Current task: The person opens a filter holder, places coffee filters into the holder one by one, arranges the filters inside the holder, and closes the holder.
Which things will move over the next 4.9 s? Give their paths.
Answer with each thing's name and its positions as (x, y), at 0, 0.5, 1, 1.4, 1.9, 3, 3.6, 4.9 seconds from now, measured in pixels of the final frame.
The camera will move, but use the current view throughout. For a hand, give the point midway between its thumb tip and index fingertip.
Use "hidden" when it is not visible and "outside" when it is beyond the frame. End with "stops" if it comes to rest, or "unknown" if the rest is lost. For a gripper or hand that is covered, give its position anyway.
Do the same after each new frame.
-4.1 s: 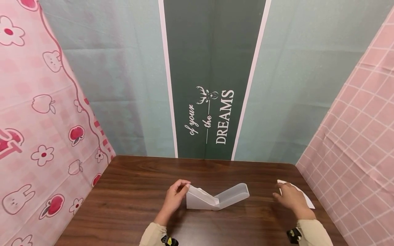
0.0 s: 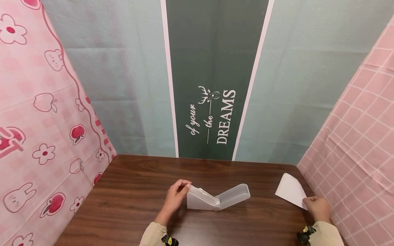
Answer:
white paper coffee filter: (291, 190) (291, 189) (287, 190) (288, 189) (290, 186) (282, 183) (272, 178) (250, 171)
right hand: (315, 204) (314, 202) (312, 202) (314, 200) (314, 199) (307, 196) (296, 189) (272, 182)

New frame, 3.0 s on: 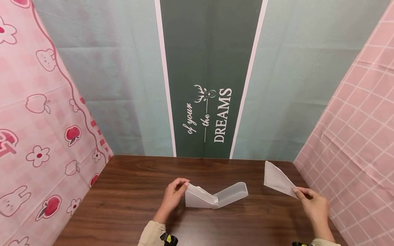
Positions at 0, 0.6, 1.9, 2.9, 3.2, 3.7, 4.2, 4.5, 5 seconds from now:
white paper coffee filter: (278, 180) (269, 175) (247, 169) (229, 176) (223, 177) (216, 180) (211, 180) (209, 182) (203, 188)
right hand: (303, 192) (293, 186) (269, 179) (250, 181) (244, 181) (236, 184) (232, 187) (229, 188) (224, 190)

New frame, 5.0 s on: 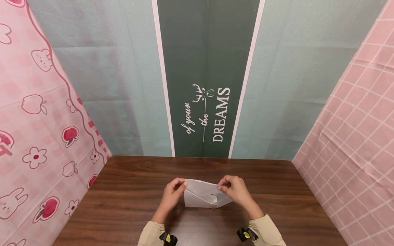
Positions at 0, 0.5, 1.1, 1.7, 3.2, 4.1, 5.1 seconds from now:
right hand: (223, 190) (221, 190) (218, 194) (217, 197) (215, 197) stops

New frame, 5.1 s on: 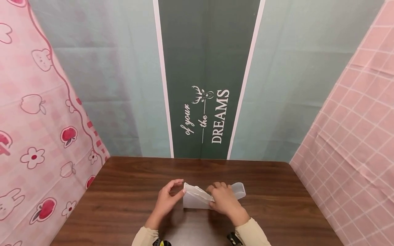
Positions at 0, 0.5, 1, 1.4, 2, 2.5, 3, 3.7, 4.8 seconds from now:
left hand: (187, 188) (185, 192) (186, 195) (187, 196) (190, 196) stops
right hand: (212, 200) (221, 194) (230, 189) (238, 189) (240, 192) (240, 194) (240, 194) (224, 200) (212, 197)

